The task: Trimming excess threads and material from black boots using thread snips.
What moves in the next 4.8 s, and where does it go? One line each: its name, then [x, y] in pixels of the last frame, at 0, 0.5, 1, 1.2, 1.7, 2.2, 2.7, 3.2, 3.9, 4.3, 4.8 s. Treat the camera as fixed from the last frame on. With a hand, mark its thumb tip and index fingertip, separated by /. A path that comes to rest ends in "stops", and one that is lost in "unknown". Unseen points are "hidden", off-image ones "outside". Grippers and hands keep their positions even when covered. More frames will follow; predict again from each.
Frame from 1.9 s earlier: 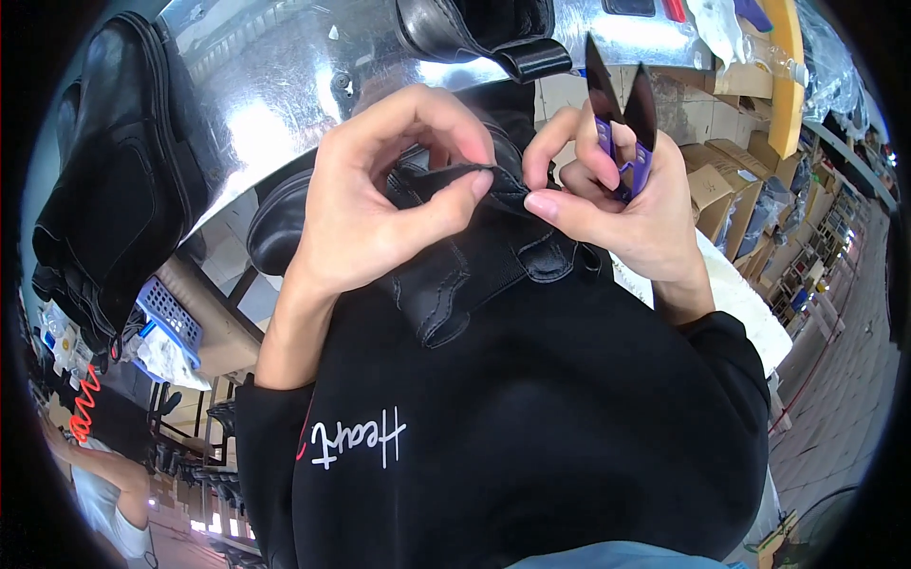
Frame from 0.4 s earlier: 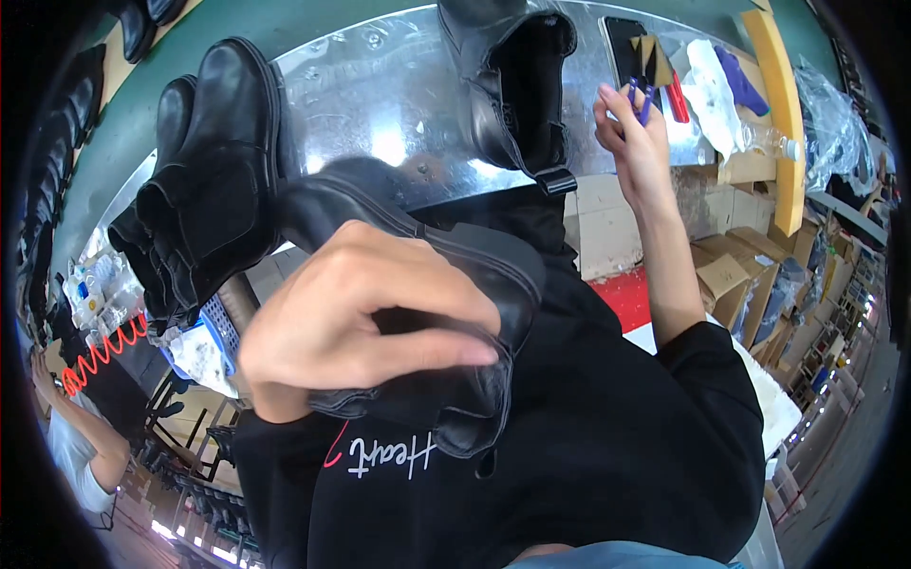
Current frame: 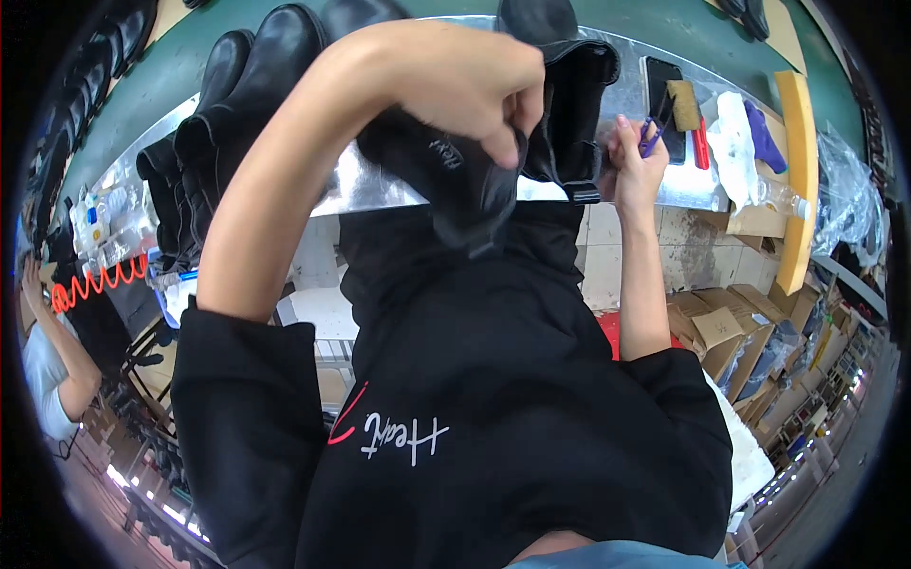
purple thread snips: [656, 124] [653, 122] [659, 123] [676, 126] [469, 168] [454, 163] [451, 163] [462, 159] [451, 167] [452, 157] [435, 205]
black ankle boot: [420, 135] [450, 127] [455, 131] [438, 133] [391, 131] [381, 146] [380, 150] [384, 149] [381, 150] [383, 146] [389, 138]
left hand: [516, 160]/[511, 134] [411, 61]/[426, 31] [449, 109]/[466, 70] [430, 122]/[440, 93] [396, 131]/[391, 108] [382, 150]/[374, 126] [384, 152]/[372, 126] [382, 147]/[368, 123] [381, 149]/[366, 126] [378, 150]/[363, 127] [382, 149]/[369, 119]
right hand: [621, 118]/[625, 138] [621, 116]/[628, 135] [646, 112]/[631, 135] [703, 128]/[649, 125] [450, 203]/[472, 147] [448, 182]/[455, 150] [445, 184]/[457, 154] [454, 180]/[463, 149] [452, 184]/[454, 163] [447, 177]/[456, 161] [434, 237]/[438, 186]

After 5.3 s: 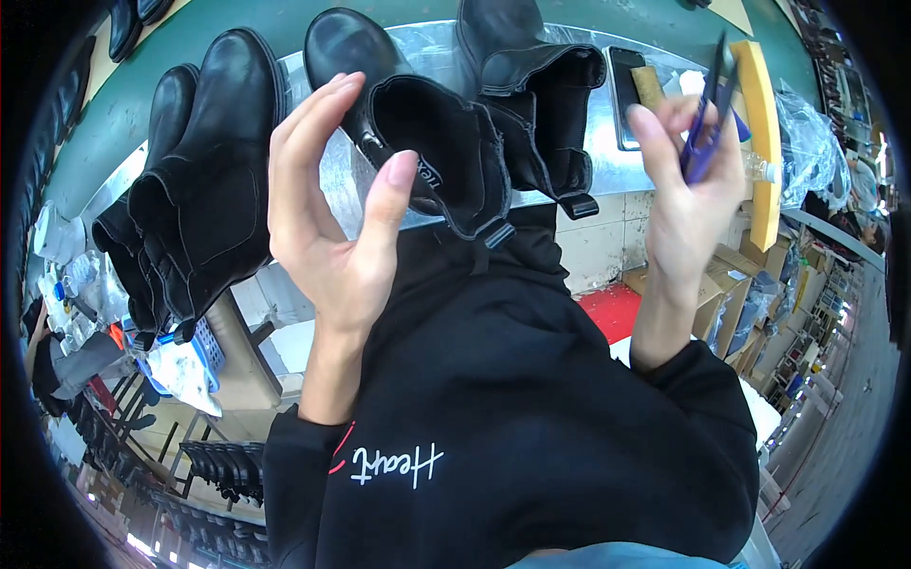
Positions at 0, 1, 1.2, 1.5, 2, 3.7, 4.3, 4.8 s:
purple thread snips: [709, 114] [720, 199] [718, 217] [714, 208] [663, 158] [648, 172] stops
black ankle boot: [534, 97] [631, 146] [620, 159] [631, 151] [589, 167] [592, 193] stops
left hand: [399, 151]/[343, 86] [621, 186]/[648, 140] [620, 189]/[638, 150] [613, 157]/[624, 138] [577, 191]/[587, 181] [579, 190]/[577, 193] stops
right hand: [642, 114]/[657, 98] [661, 172]/[691, 209] [657, 191]/[687, 222] [664, 182]/[681, 214] [638, 140]/[642, 169] [662, 179]/[655, 166] [655, 182]/[652, 163] [657, 180]/[662, 161]

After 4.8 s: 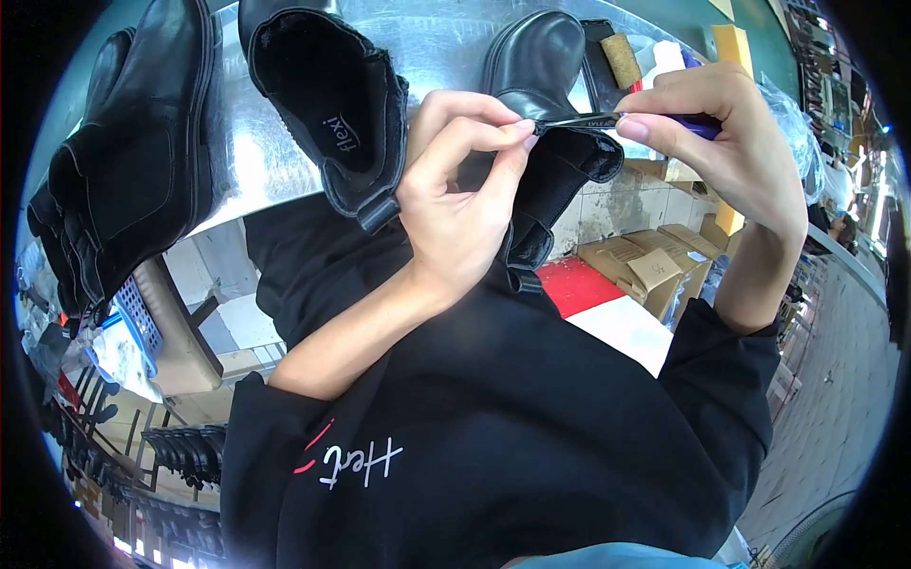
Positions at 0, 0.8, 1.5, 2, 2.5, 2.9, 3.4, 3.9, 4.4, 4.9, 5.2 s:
purple thread snips: [623, 122] [649, 92] [570, 130] [542, 96] [563, 59] [550, 22] [562, 31] [571, 31] [551, 34] stops
black ankle boot: [325, 100] [325, 100] [325, 100] [325, 100] [314, 87] [329, 17] [303, 20] outside hidden hidden hidden
black ankle boot: [548, 142] [549, 137] [516, 128] [477, 98] [486, 95] [429, 56] [417, 29] outside hidden hidden hidden
left hand: [531, 141]/[526, 144] [520, 142]/[497, 125] [461, 209]/[453, 133] [440, 249]/[419, 182] [370, 226]/[257, 138] [241, 193]/[232, 90] [391, 104]/[375, 94] outside unknown
right hand: [628, 133]/[635, 116] [644, 111]/[637, 85] [550, 132]/[532, 149] [525, 76]/[526, 84] [533, 65]/[511, 62] [528, 16]/[507, 30] [555, 15]/[546, 42] [561, 17]/[549, 39] [547, 25]/[541, 50] stops

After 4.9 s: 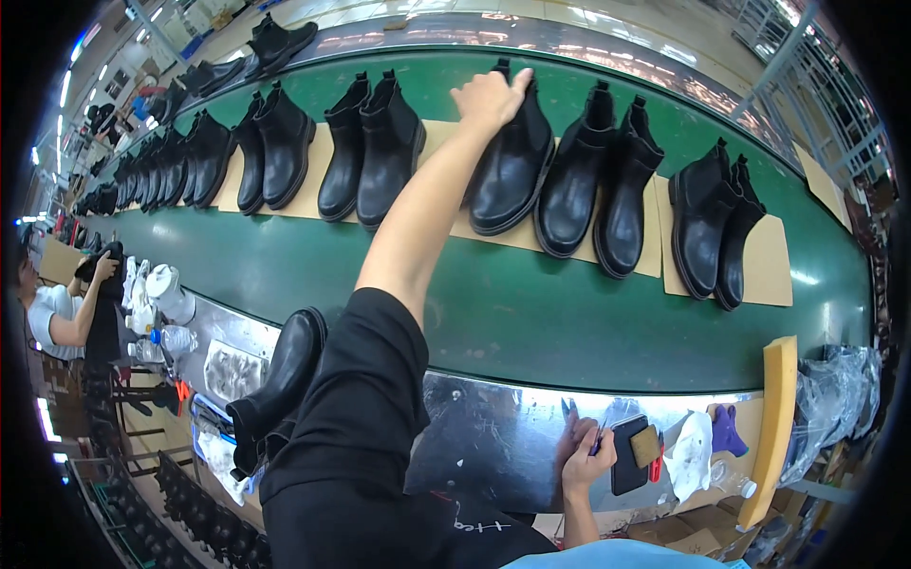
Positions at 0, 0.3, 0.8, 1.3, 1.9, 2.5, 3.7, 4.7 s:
purple thread snips: [599, 435] [601, 432] [595, 435] [590, 426] [621, 450] [600, 438] [602, 449] [600, 442]
black ankle boot: [512, 164] [505, 165] [486, 179] stops
black ankle boot: [477, 156] [466, 173] [454, 151] stops
black ankle boot: [628, 192] [628, 192] [628, 192] [613, 202] [602, 292] [487, 390] [484, 430] [484, 430]
black ankle boot: [575, 178] [575, 178] [575, 178] [574, 158] [559, 399] [524, 462] [536, 469] [536, 469]
pair of black ankle boots: [370, 149] [370, 149] [370, 149] [370, 149] [370, 149] [370, 149] [370, 149] [353, 179]
left hand: [532, 82]/[500, 85] [521, 132]/[514, 102] [573, 119]/[565, 92] [624, 158]/[628, 150] [581, 315]/[560, 300] [471, 501]/[466, 492] [341, 393]/[331, 351] [342, 201]/[330, 185]
right hand: [594, 427]/[590, 441] [599, 425]/[592, 439] [594, 424]/[591, 440] [586, 421]/[588, 433] [611, 437]/[598, 439] [582, 426]/[569, 438] [599, 438]/[583, 448] [594, 432]/[585, 445]

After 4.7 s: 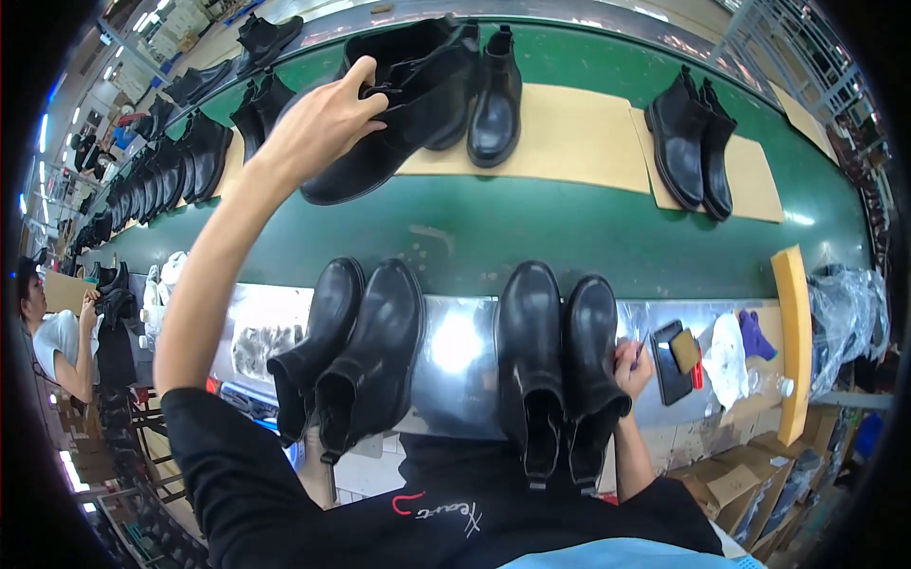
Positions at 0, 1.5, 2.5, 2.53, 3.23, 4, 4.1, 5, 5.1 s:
purple thread snips: [638, 351] hidden [636, 350] [635, 349] [636, 354] [667, 337] [669, 342] [527, 448] [541, 450]
black ankle boot: [531, 363] [531, 363] [531, 363] [531, 363] [531, 363] [531, 363] [531, 363] [496, 428] [496, 430]
pair of black ankle boots: [384, 111] [613, 399] [349, 104] [344, 103] [362, 133] hidden hidden hidden hidden
left hand: [379, 125]/[368, 111] [493, 411]/[532, 369] [360, 64]/[350, 35] [355, 63]/[345, 36] [395, 73]/[398, 38] [501, 400]/[505, 373] [530, 395]/[546, 366] [488, 435]/[512, 412] [496, 440]/[526, 419]
right hand: [631, 341]/[624, 358] [630, 333]/[623, 348] [631, 341]/[621, 357] [630, 341]/[621, 357] [630, 342]/[626, 360] [640, 338]/[631, 356] [643, 341]/[632, 360] [532, 456]/[540, 444] [544, 453]/[549, 444]

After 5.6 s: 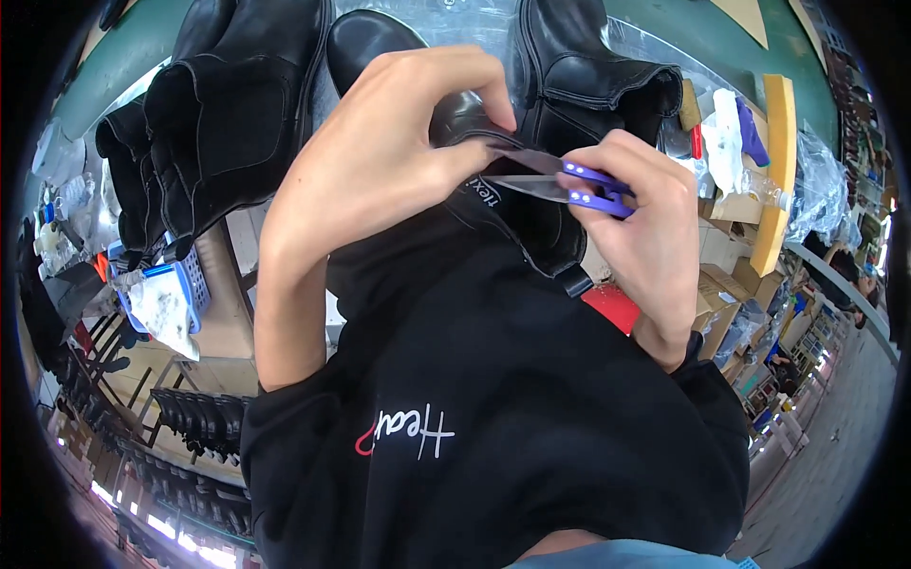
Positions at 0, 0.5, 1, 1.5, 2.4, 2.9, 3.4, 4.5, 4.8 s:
purple thread snips: [562, 181] [609, 154] [668, 116] [597, 158] [646, 279] [638, 279] [635, 275] [636, 269] [632, 268]
black ankle boot: [463, 156] [503, 172] [524, 171] [519, 170] [478, 304] [476, 295] stops
left hand: [467, 150]/[482, 125] [527, 126]/[534, 107] [542, 133]/[545, 123] [537, 136]/[539, 135] [564, 312]/[564, 291] [582, 293]/[576, 280] [588, 292]/[580, 279] [581, 284]/[570, 273] [581, 284]/[573, 270]
right hand: [565, 192]/[578, 168] [596, 173]/[597, 154] [657, 140]/[647, 118] [586, 175]/[604, 153] [599, 298]/[598, 295] [635, 294]/[632, 265] [628, 293]/[634, 273] [630, 288]/[636, 260] [623, 289]/[636, 263]

